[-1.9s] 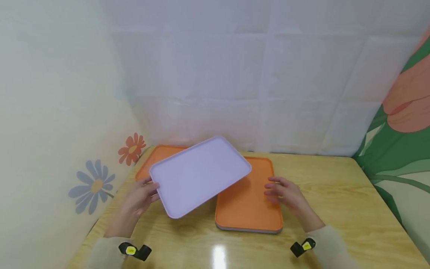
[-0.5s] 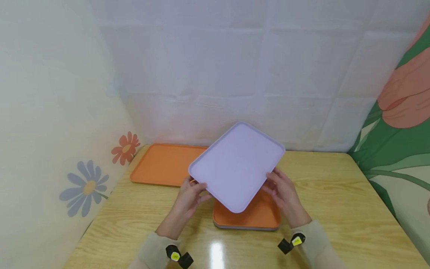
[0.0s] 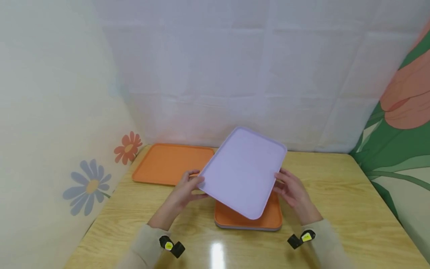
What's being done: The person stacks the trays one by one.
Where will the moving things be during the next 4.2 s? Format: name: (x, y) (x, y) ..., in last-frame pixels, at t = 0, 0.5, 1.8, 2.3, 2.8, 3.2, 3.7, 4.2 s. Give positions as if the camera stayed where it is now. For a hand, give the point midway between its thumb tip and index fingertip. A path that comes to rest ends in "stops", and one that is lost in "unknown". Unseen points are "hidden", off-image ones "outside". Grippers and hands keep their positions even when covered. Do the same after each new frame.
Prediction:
lavender tray: (243, 171) (243, 184) (246, 182) (248, 183) (248, 185) stops
left hand: (189, 173) (198, 169) (204, 170) (206, 171) (206, 173) (207, 174) (197, 170) (175, 163)

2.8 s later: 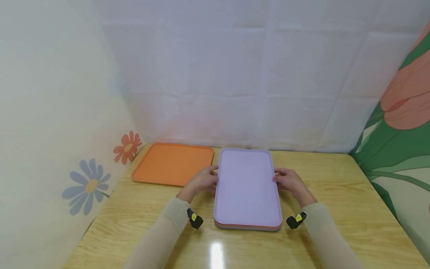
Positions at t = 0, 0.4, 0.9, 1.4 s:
left hand: (206, 173) (206, 174) (197, 170) (175, 162)

